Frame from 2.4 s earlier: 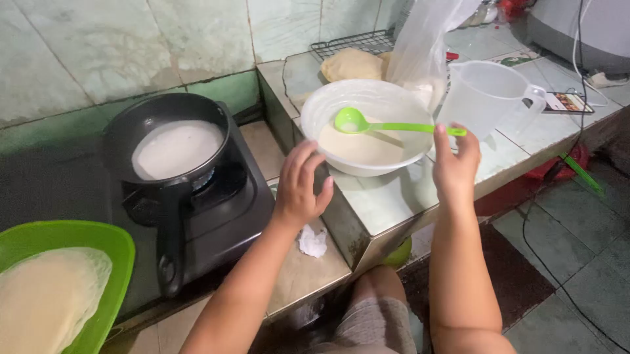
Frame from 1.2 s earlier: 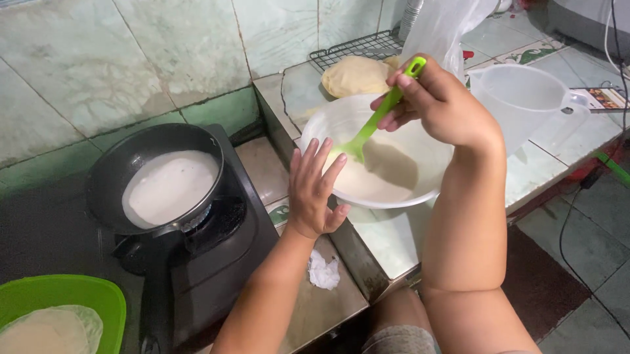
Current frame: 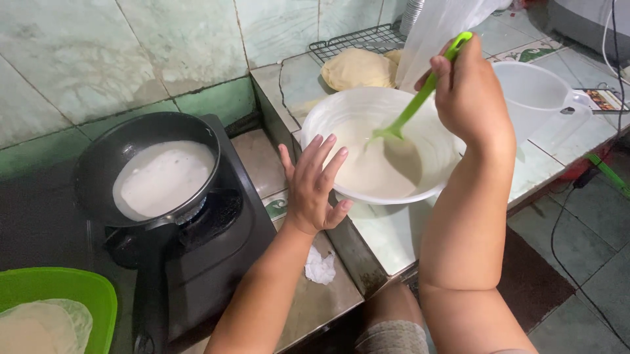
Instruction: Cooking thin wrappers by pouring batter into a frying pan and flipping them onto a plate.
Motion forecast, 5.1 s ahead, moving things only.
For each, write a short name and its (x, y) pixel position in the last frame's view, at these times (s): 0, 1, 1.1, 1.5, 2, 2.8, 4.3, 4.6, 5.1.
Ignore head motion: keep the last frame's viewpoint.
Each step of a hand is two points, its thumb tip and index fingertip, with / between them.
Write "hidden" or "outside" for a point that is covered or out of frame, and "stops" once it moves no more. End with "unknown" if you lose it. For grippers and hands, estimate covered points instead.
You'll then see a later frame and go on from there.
green plastic ladle: (415, 102) (369, 165) stops
white plastic mixing bowl: (379, 146) (344, 150) stops
thin round cooked wrapper: (37, 329) (37, 329) (37, 329) (37, 329) (43, 336) (51, 333) outside outside outside
left hand: (352, 201)/(344, 150) outside outside outside outside outside outside outside outside

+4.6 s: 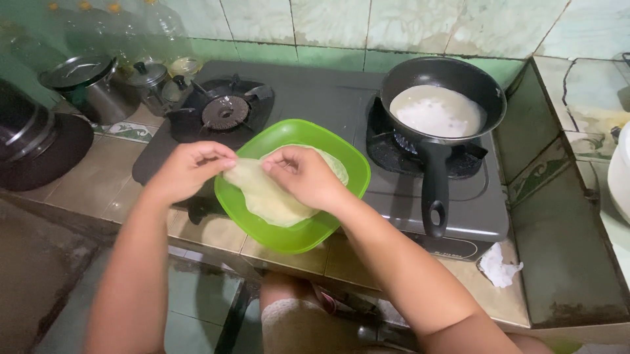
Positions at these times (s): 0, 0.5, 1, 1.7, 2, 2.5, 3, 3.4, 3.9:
white plastic mixing bowl: (621, 172) (621, 172) (621, 172) (621, 172) (621, 172) (621, 172) (621, 172) outside outside
thin round cooked wrapper: (270, 189) (256, 183) (289, 174) (288, 175) (277, 178) stops
left hand: (231, 165)/(235, 161) (222, 145)/(230, 142) (274, 136)/(278, 133) (296, 140)/(296, 132) (286, 139)/(277, 134) outside/(404, 351) outside outside outside
right hand: (267, 168)/(265, 168) (270, 158)/(266, 157) (307, 144)/(307, 144) (326, 154)/(329, 140) (304, 223)/(303, 213) outside outside outside outside

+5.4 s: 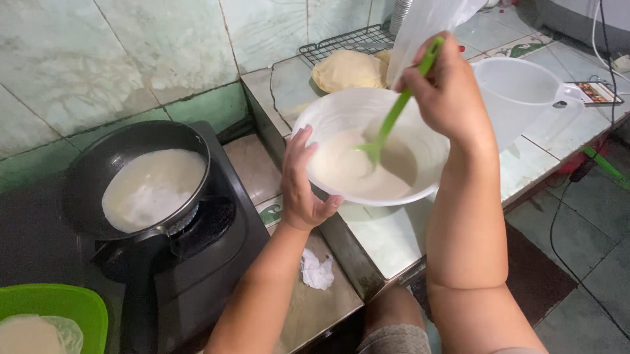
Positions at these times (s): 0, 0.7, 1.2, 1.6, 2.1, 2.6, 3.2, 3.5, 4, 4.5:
green plastic ladle: (398, 108) (382, 105) (409, 122) (400, 111) (420, 103) (401, 123) (419, 95) (430, 98) (374, 112) (376, 131)
right hand: (404, 74)/(417, 61) (402, 68)/(414, 60) (434, 72)/(436, 69) (427, 78)/(439, 69) (443, 72)/(454, 67) (423, 81)/(423, 82) (467, 56)/(476, 54) (460, 49)/(476, 44) (374, 105)/(382, 87) (397, 105)/(406, 97)

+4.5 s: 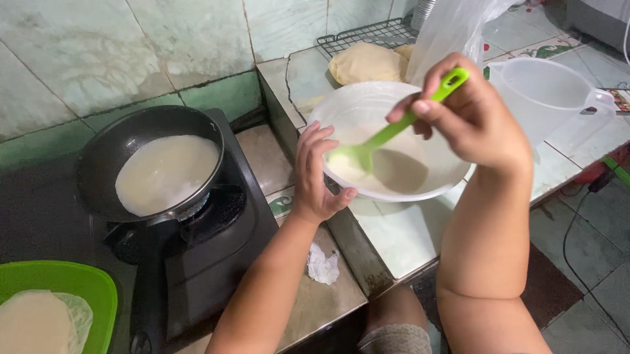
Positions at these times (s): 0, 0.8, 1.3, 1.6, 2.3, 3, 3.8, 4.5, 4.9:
green plastic ladle: (396, 127) (401, 111) (446, 116) (403, 119) (419, 97) (437, 118) (435, 117) (430, 104) (410, 100)
left hand: (357, 189)/(333, 142) (357, 189)/(335, 143) (361, 191)/(335, 144) (361, 189)/(334, 143) (361, 189)/(335, 143) (359, 188)/(333, 143) (375, 193)/(333, 145) stops
right hand: (420, 101)/(431, 93) (412, 95)/(421, 89) (455, 63)/(472, 63) (424, 84)/(422, 88) (437, 61)/(437, 69) (463, 81)/(461, 93) (441, 83)/(443, 91) (435, 71)/(433, 82) (422, 68)/(422, 74)

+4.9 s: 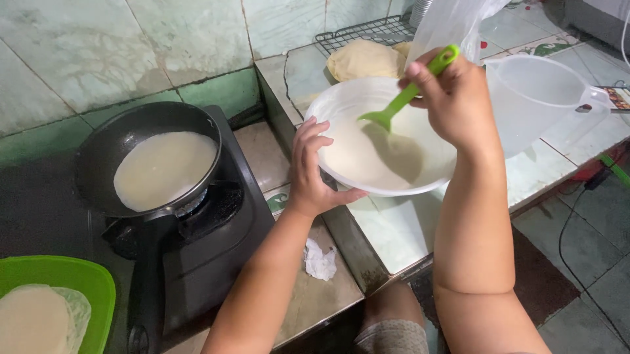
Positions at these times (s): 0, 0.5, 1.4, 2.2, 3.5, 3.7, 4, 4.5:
green plastic ladle: (406, 95) (409, 124) (433, 105) (437, 77) (399, 118) (402, 111) (426, 101) (394, 112)
right hand: (418, 62)/(418, 69) (437, 76)/(433, 90) (435, 66)/(436, 76) (484, 41)/(474, 47) (418, 85)/(411, 93) (416, 80)/(412, 87) (441, 61)/(437, 76) (416, 84)/(407, 91)

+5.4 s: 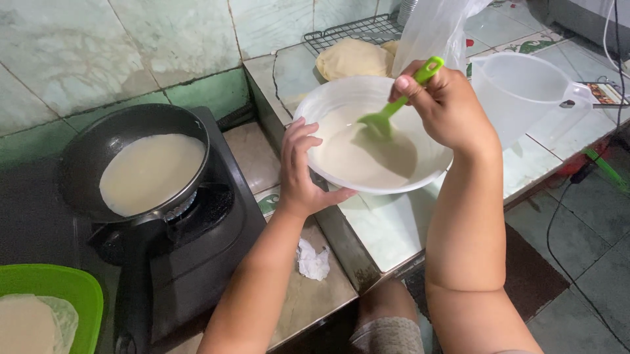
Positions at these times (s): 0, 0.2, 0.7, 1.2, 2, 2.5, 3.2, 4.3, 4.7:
green plastic ladle: (396, 103) (414, 108) (392, 114) (423, 85) (378, 97) (395, 116) (391, 114) (351, 126) (371, 147)
left hand: (359, 185)/(318, 141) (359, 184)/(317, 141) (359, 184)/(317, 140) (358, 185)/(317, 141) (358, 185)/(317, 140) (358, 183)/(317, 140) (358, 183)/(316, 139) (356, 186)/(314, 137) (352, 187)/(302, 127)
right hand: (397, 79)/(392, 95) (405, 75)/(406, 92) (418, 68)/(410, 87) (465, 47)/(450, 62) (386, 75)/(383, 77) (404, 86)/(396, 96) (388, 93)/(388, 76) (340, 129)/(352, 132) (380, 140)/(385, 154)

